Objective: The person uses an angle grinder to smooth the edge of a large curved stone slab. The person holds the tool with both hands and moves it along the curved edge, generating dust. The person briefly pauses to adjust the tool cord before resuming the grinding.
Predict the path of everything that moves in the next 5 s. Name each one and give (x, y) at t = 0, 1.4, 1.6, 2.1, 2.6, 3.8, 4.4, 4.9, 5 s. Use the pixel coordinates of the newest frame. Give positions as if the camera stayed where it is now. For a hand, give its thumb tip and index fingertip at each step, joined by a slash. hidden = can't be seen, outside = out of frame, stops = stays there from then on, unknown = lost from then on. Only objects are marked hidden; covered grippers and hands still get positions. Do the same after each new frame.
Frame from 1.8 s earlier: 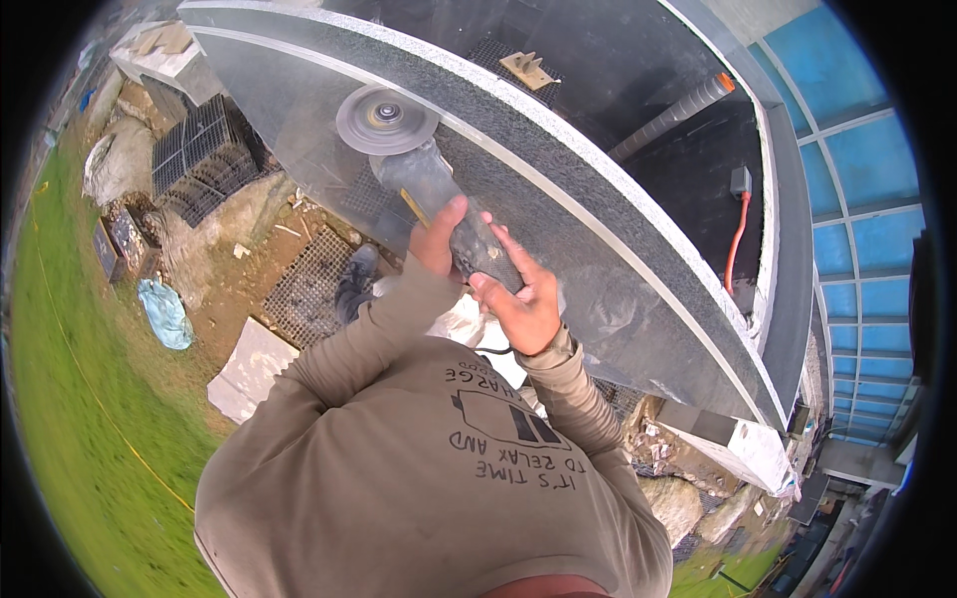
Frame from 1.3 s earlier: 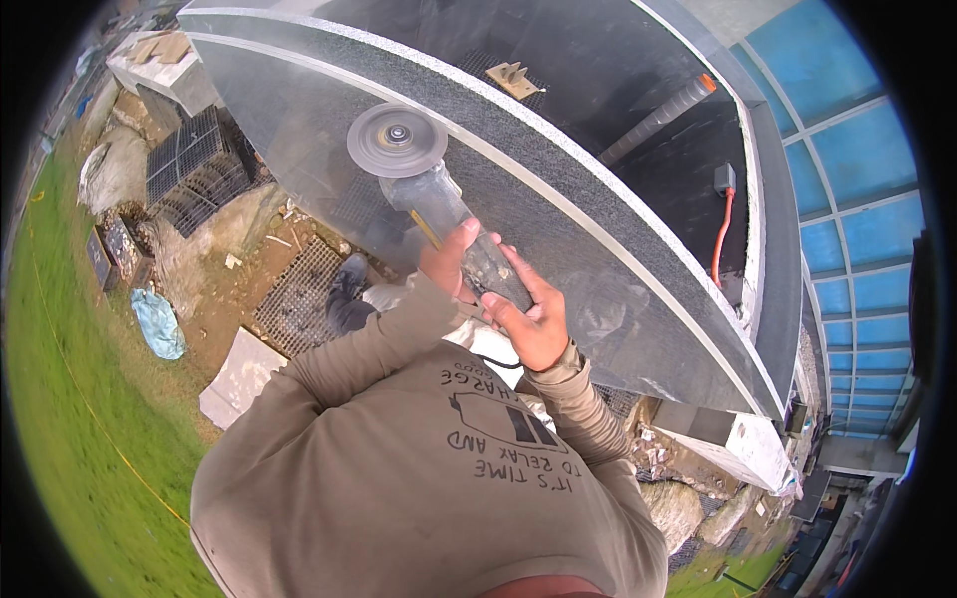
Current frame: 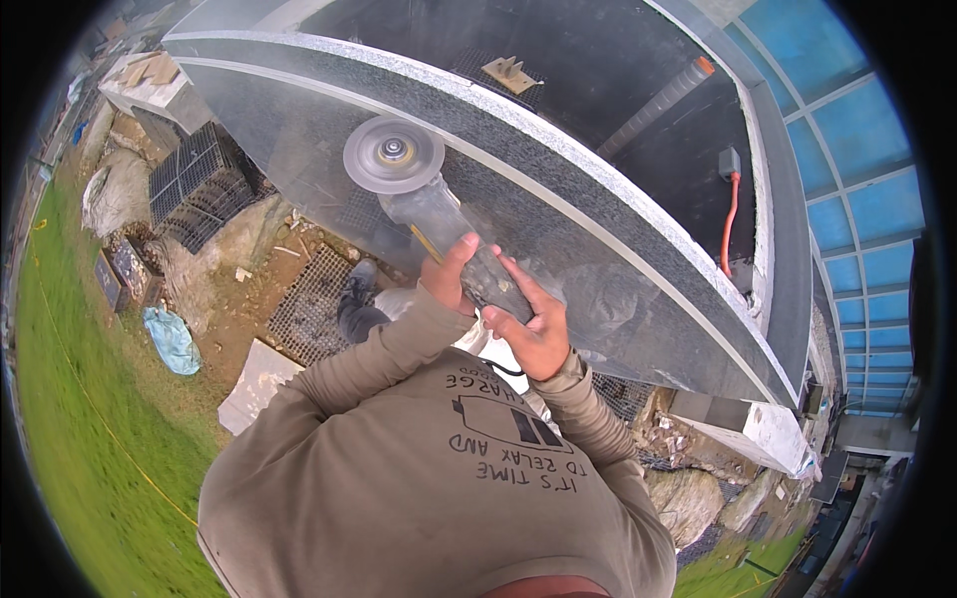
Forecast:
grey angle grinder: (438, 218) (468, 245) (474, 253) (458, 243) (436, 219) (478, 249) (459, 234) (438, 218) (433, 212)
left hand: (465, 238)/(483, 241) (497, 270)/(517, 275) (504, 277)/(525, 282) (489, 264)/(512, 275) (461, 230)/(478, 239) (506, 269)/(526, 282) (485, 254)/(506, 267) (465, 233)/(486, 245) (459, 226)/(481, 239)
right hand: (488, 315)/(499, 261) (519, 342)/(526, 285) (527, 349)/(534, 293) (503, 342)/(520, 294) (478, 311)/(485, 262) (522, 347)/(530, 293) (506, 333)/(514, 277) (486, 313)/(494, 260) (480, 306)/(489, 254)

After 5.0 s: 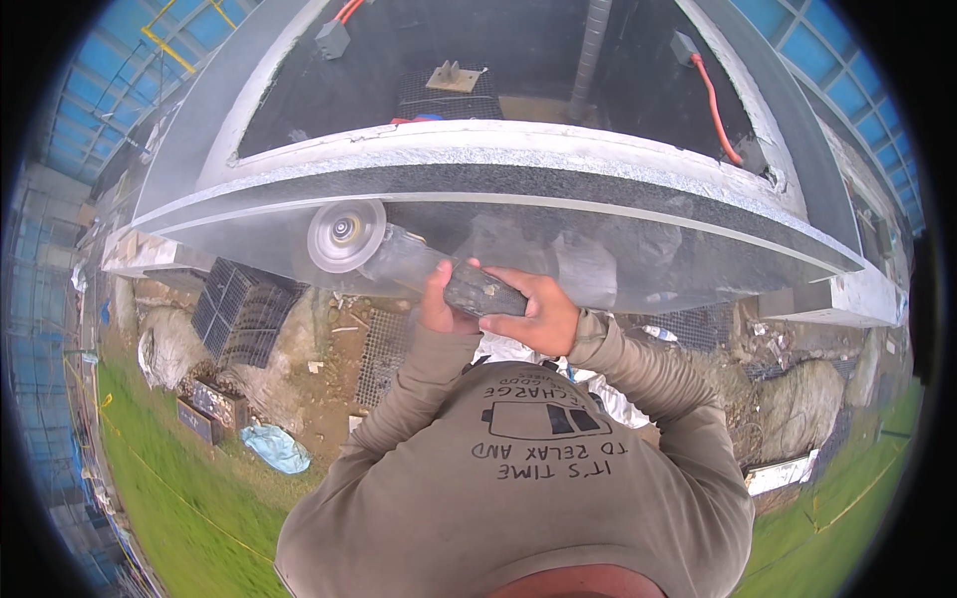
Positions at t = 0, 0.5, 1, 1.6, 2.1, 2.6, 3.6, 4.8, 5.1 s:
grey angle grinder: (410, 263) (404, 258) (477, 269) (447, 267) (438, 259) (407, 250) (501, 272) (432, 250) (416, 243)
left hand: (438, 263)/(466, 262) (432, 257)/(457, 258) (506, 268)/(530, 266) (481, 263)/(503, 260) (461, 254)/(482, 253) (431, 244)/(450, 243) (540, 265)/(551, 263) (463, 241)/(478, 241) (445, 233)/(457, 233)
right hand: (487, 326)/(478, 273) (480, 319)/(471, 267) (558, 331)/(544, 279) (531, 326)/(519, 276) (512, 314)/(501, 267) (481, 303)/(469, 260) (585, 326)/(571, 277) (516, 297)/(500, 257) (496, 289)/(482, 250)

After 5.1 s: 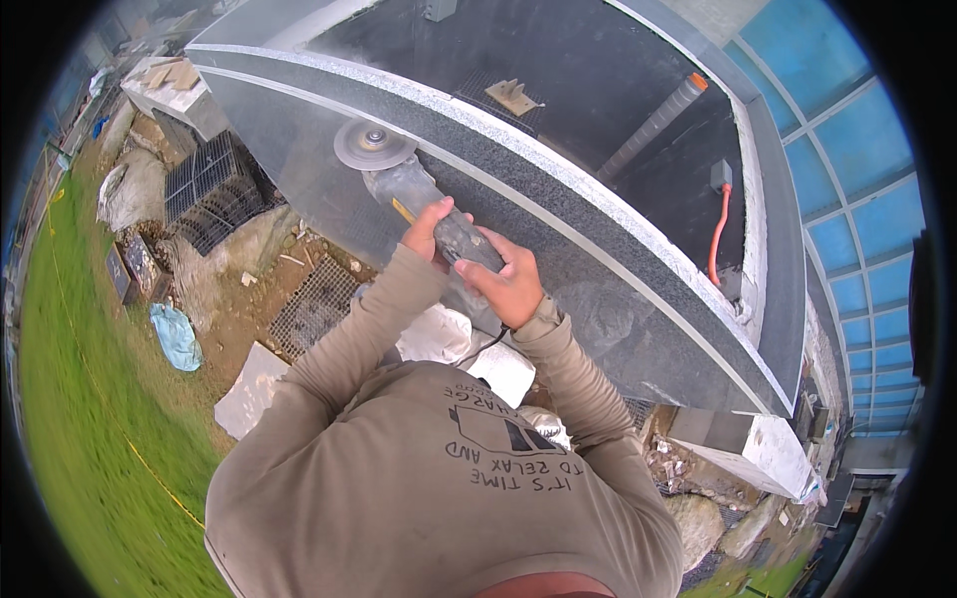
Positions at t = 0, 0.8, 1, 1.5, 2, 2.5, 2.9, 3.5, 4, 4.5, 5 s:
grey angle grinder: (417, 196) (470, 252) (471, 253) (451, 225) (431, 207) (456, 238) (476, 256) (447, 235) (427, 211) (445, 234) (474, 255)
left hand: (446, 201)/(453, 210) (506, 263)/(519, 270) (509, 262)/(519, 268) (484, 236)/(497, 248) (459, 213)/(470, 222) (487, 246)/(501, 256) (503, 265)/(519, 277) (474, 240)/(489, 251) (446, 212)/(466, 228) (466, 238)/(486, 256) (495, 263)/(513, 280)
right hand: (465, 267)/(468, 233) (526, 334)/(531, 290) (525, 332)/(529, 287) (502, 304)/(505, 263) (478, 284)/(482, 248) (502, 318)/(510, 274) (519, 342)/(527, 298) (493, 316)/(501, 274) (467, 287)/(476, 248) (484, 318)/(492, 269) (511, 341)/(520, 291)

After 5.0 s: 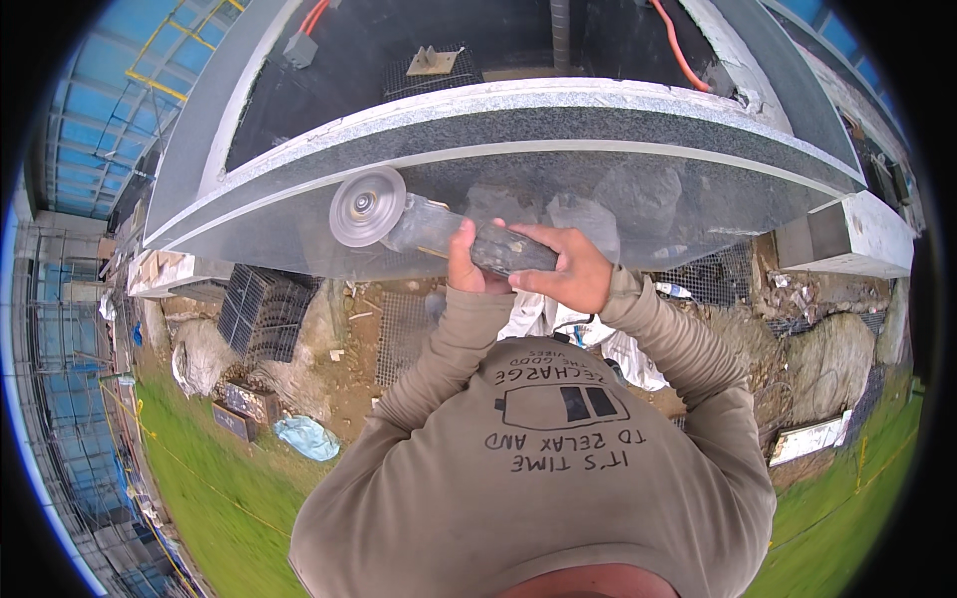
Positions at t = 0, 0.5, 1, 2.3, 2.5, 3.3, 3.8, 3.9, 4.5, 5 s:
grey angle grinder: (438, 230) (416, 226) (389, 221) (433, 226) (424, 226) (388, 217) (442, 229) (446, 226) (390, 217) (460, 228)
left hand: (461, 223)/(492, 224) (438, 218)/(470, 218) (406, 210)/(436, 208) (458, 219)/(491, 217) (448, 217)/(480, 215) (408, 209)/(435, 205) (467, 220)/(499, 218) (471, 220)/(503, 218) (411, 207)/(438, 205) (491, 216)/(507, 213)
right hand: (517, 282)/(503, 230) (493, 272)/(483, 226) (459, 259)/(451, 217) (517, 272)/(499, 220) (504, 269)/(488, 217) (463, 257)/(454, 215) (529, 274)/(513, 224) (533, 274)/(516, 223) (466, 255)/(459, 220) (546, 274)/(535, 229)

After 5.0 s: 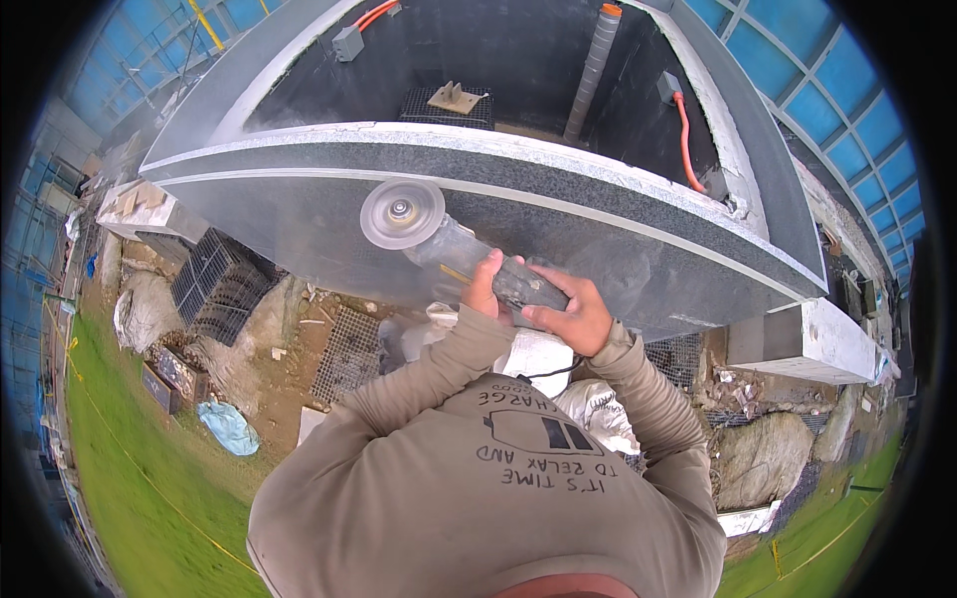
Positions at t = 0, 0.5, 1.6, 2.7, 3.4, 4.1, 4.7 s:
grey angle grinder: (458, 256) (421, 236) (459, 254) (431, 249) (463, 252) (477, 257) (480, 256)
left hand: (488, 252)/(501, 254) (450, 233)/(470, 241) (486, 254)/(508, 261) (457, 246)/(474, 252) (489, 249)/(506, 255) (502, 254)/(525, 263) (507, 253)/(529, 262)
right hand: (527, 315)/(524, 274) (488, 290)/(483, 252) (530, 316)/(525, 273) (494, 305)/(491, 263) (533, 313)/(525, 271) (544, 317)/(539, 273) (549, 316)/(542, 275)

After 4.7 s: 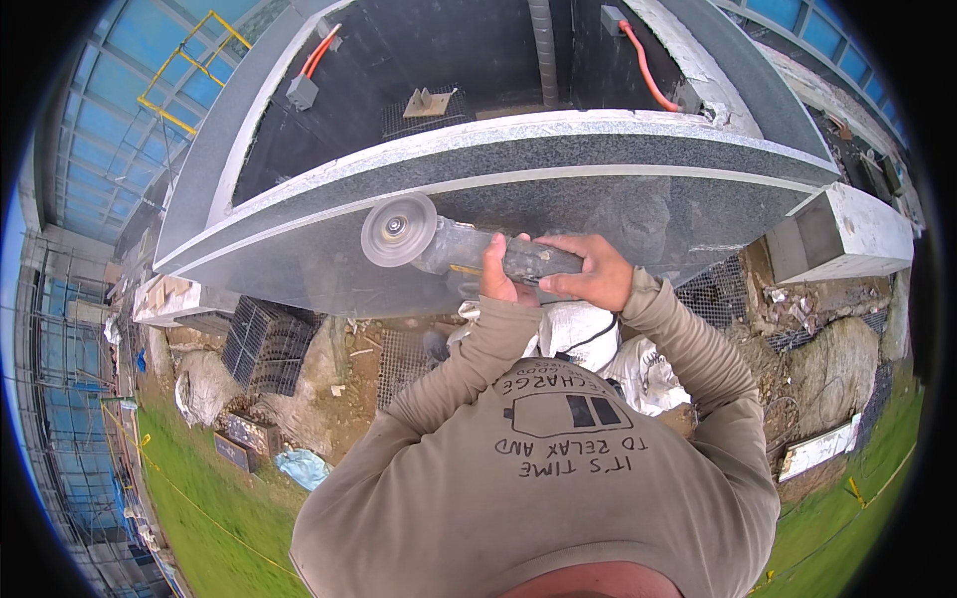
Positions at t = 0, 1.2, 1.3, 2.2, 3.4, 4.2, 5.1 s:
grey angle grinder: (467, 248) (456, 250) (449, 249) (404, 242) (416, 245) (416, 242) (433, 243)
left hand: (491, 237)/(518, 239) (482, 240)/(512, 241) (473, 239)/(504, 240) (427, 231)/(453, 232) (439, 233)/(462, 233) (440, 229)/(468, 231) (459, 230)/(480, 232)
right hand: (546, 285)/(533, 247) (537, 289)/(527, 246) (529, 288)/(519, 247) (475, 277)/(471, 242) (489, 277)/(481, 240) (491, 273)/(484, 239) (509, 274)/(499, 241)

